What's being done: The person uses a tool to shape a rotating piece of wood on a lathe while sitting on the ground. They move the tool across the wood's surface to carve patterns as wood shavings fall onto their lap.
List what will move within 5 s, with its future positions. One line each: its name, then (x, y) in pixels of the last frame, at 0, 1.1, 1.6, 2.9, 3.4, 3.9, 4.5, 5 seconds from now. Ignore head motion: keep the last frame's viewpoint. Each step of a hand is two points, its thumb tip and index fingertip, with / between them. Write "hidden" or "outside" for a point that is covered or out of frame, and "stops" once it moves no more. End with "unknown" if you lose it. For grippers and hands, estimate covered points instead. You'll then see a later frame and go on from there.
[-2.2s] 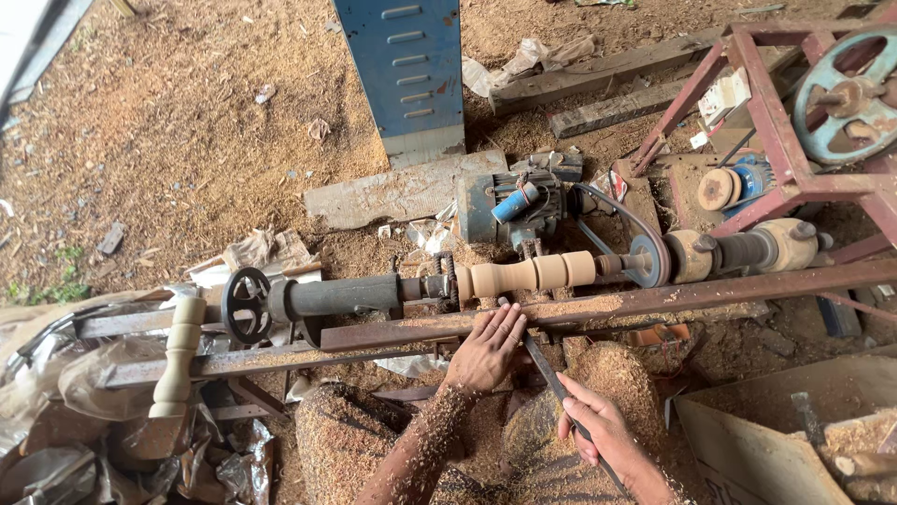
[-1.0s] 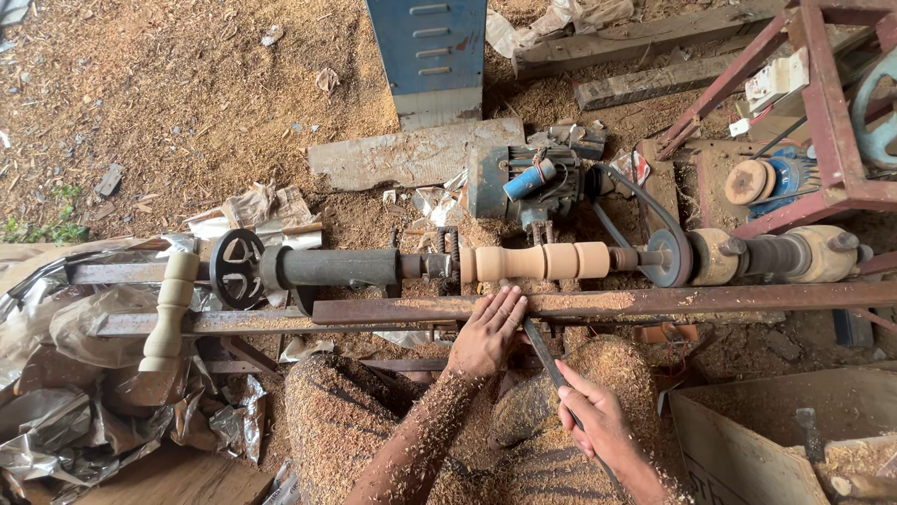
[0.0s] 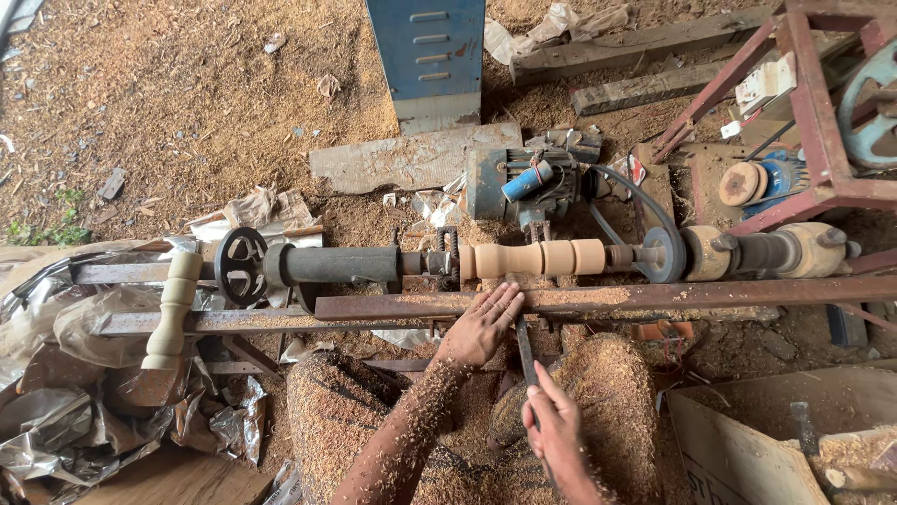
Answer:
long dark metal chisel: (530, 373) (540, 368) (554, 358) (551, 366) (534, 371) (516, 368) (520, 371) (531, 372)
left hand: (494, 329)/(519, 291) (512, 330)/(512, 290) (513, 324)/(510, 289) (502, 325)/(516, 287) (501, 330)/(520, 289) (496, 321)/(520, 286) (503, 325)/(518, 287) (490, 333)/(504, 292)
right hand: (533, 394)/(534, 362) (546, 388)/(547, 357) (567, 374)/(559, 346) (558, 383)/(554, 354) (539, 390)/(542, 361) (516, 386)/(527, 358) (520, 388)/(529, 359) (535, 391)/(538, 361)

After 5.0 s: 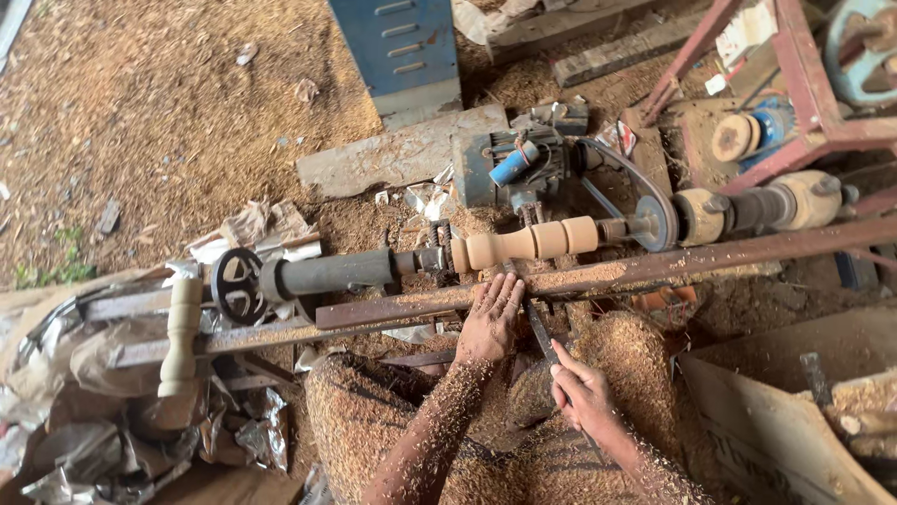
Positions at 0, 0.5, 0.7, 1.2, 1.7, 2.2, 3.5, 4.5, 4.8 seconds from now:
long dark metal chisel: (551, 356) (549, 359) (540, 368) (545, 363) (553, 359) (561, 350) (542, 359) (550, 358) (528, 364)
left hand: (505, 321)/(516, 278) (513, 320)/(523, 279) (510, 319)/(533, 286) (521, 324)/(536, 282) (521, 320)/(530, 277) (512, 322)/(521, 277) (516, 323)/(529, 282) stops
right hand: (557, 375)/(557, 345) (558, 377)/(556, 345) (541, 386)/(544, 355) (547, 381)/(555, 351) (557, 377)/(559, 345) (569, 366)/(563, 338) (545, 376)/(550, 346) (554, 374)/(554, 344) (527, 379)/(540, 351)

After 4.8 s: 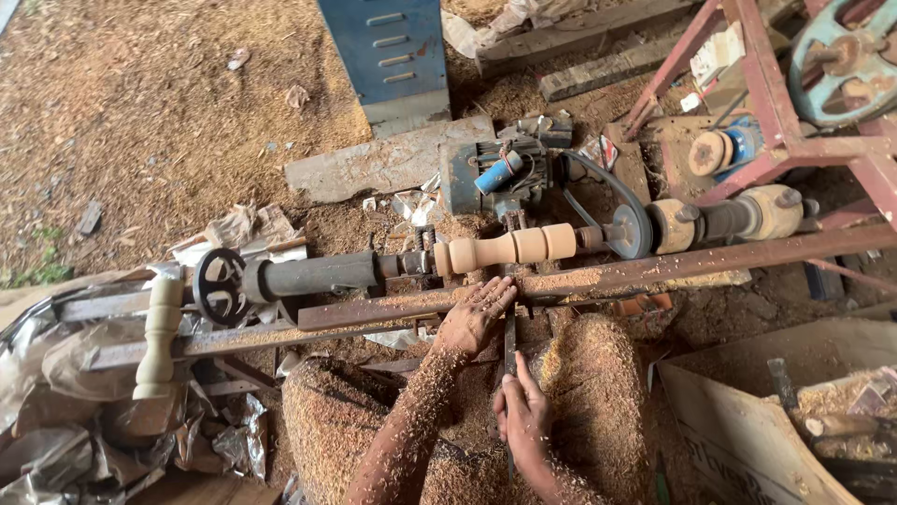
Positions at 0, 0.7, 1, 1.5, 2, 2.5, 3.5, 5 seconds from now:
long dark metal chisel: (510, 366) (516, 357) (520, 352) (532, 349) (506, 365) (512, 360) (518, 358) (497, 364)
left hand: (495, 320)/(514, 286) (488, 321)/(513, 281) (499, 308)/(511, 271) (489, 319)/(501, 275) (490, 319)/(506, 282) (488, 320)/(504, 280) (490, 316)/(491, 279) (477, 318)/(501, 281)
right hand: (509, 381)/(522, 353) (516, 373)/(528, 346) (523, 372)/(531, 343) (537, 361)/(531, 335) (505, 378)/(516, 349) (512, 375)/(520, 345) (521, 370)/(523, 339) (494, 375)/(506, 348)

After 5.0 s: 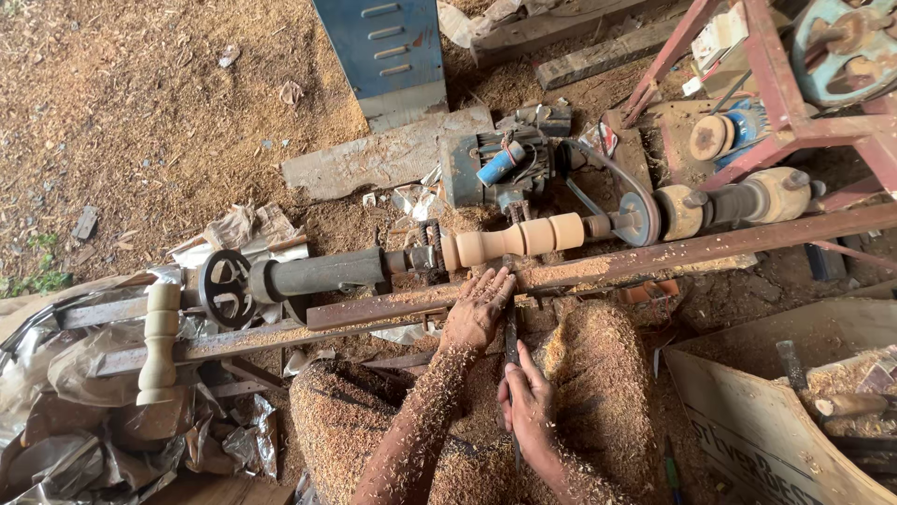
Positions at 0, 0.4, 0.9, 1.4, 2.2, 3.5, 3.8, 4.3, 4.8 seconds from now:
long dark metal chisel: (512, 359) (515, 355) (525, 353) (530, 352) (514, 354) (539, 343) stops
right hand: (510, 371)/(521, 343) (517, 369)/(524, 339) (527, 367)/(530, 335) (533, 362)/(534, 328) (513, 368)/(522, 340) (545, 351)/(541, 322) stops

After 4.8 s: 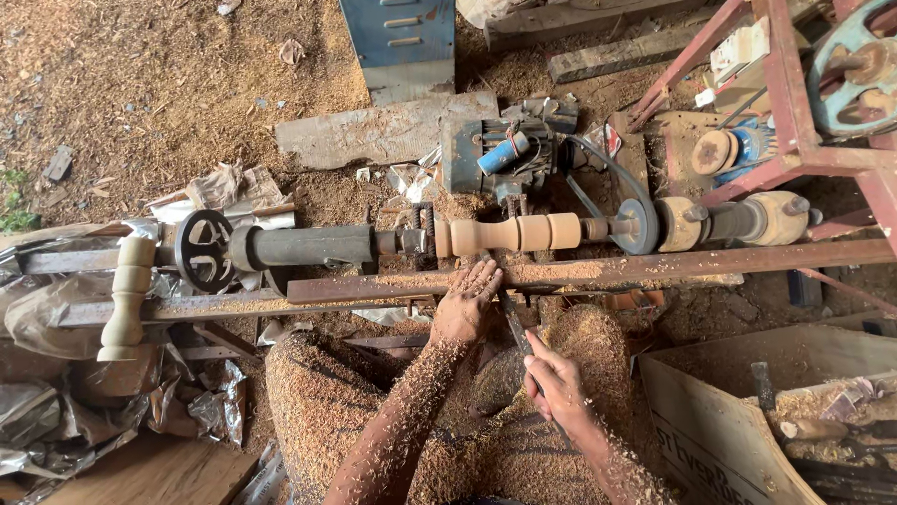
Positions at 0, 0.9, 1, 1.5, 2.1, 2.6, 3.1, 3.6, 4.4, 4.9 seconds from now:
long dark metal chisel: (527, 349) (510, 355) (518, 353) (513, 354) (493, 342) (501, 342) (511, 341) (534, 337) stops
left hand: (491, 308)/(498, 267) (476, 306)/(499, 270) (484, 304)/(497, 269) (478, 304)/(501, 268) (469, 292)/(503, 260) (481, 290)/(504, 257) (479, 293)/(499, 258) (488, 296)/(501, 261) stops
right hand: (531, 363)/(530, 333) (510, 369)/(514, 338) (521, 368)/(522, 337) (516, 367)/(519, 337) (489, 358)/(499, 332) (499, 354)/(508, 327) (511, 354)/(517, 326) (540, 351)/(538, 321) (547, 341)/(539, 313) (546, 346)/(540, 316)

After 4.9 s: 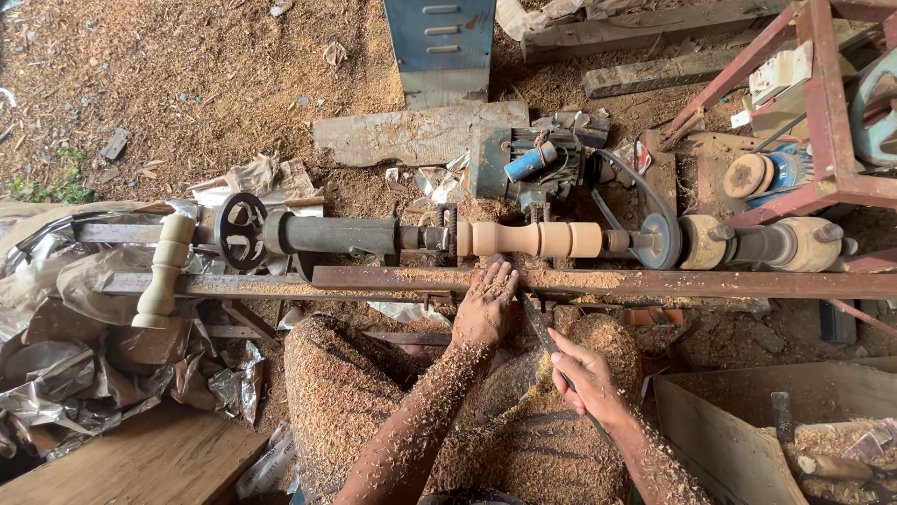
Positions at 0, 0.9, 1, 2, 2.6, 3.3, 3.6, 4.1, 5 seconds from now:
long dark metal chisel: (552, 351) (551, 350) (551, 350) (541, 353) (533, 352) (511, 340) (508, 341) (509, 343) (519, 346)
left hand: (502, 304)/(514, 268) (508, 302)/(520, 265) (507, 302)/(520, 265) (509, 303)/(528, 266) (507, 300)/(535, 269) (513, 285)/(537, 261) (504, 288)/(529, 264) (511, 287)/(538, 260) (500, 287)/(531, 262)
right hand: (558, 359)/(553, 329) (555, 361)/(554, 330) (555, 361)/(555, 331) (546, 366)/(549, 333) (534, 371)/(544, 339) (506, 354)/(523, 331) (502, 353)/(521, 330) (502, 356)/(520, 333) (516, 361)/(529, 334)

